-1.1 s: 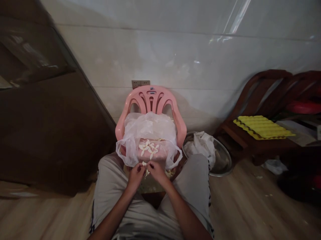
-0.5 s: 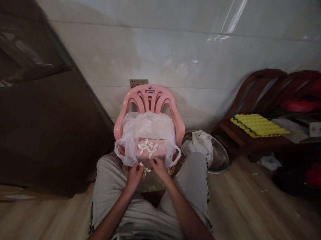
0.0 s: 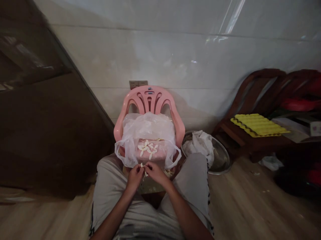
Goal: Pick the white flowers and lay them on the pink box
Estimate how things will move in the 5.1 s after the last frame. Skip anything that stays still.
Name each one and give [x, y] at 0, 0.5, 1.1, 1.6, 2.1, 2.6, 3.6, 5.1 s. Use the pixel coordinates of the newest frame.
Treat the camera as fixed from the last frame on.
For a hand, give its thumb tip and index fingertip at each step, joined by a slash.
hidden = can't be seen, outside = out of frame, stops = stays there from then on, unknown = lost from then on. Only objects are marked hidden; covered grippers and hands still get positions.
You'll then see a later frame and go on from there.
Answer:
left hand: [144, 167]/[144, 170] [144, 168]/[147, 166] [142, 166]/[144, 163] stops
right hand: [145, 166]/[145, 170] [146, 168]/[146, 171] [153, 160]/[153, 164] [146, 164]/[146, 169] [147, 164]/[147, 169] [147, 169]/[147, 173] [147, 168]/[147, 172] [142, 167]/[141, 169]

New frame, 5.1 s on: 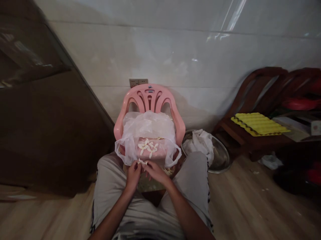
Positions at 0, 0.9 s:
right hand: [142, 166]/[141, 168] [159, 154]/[159, 157]

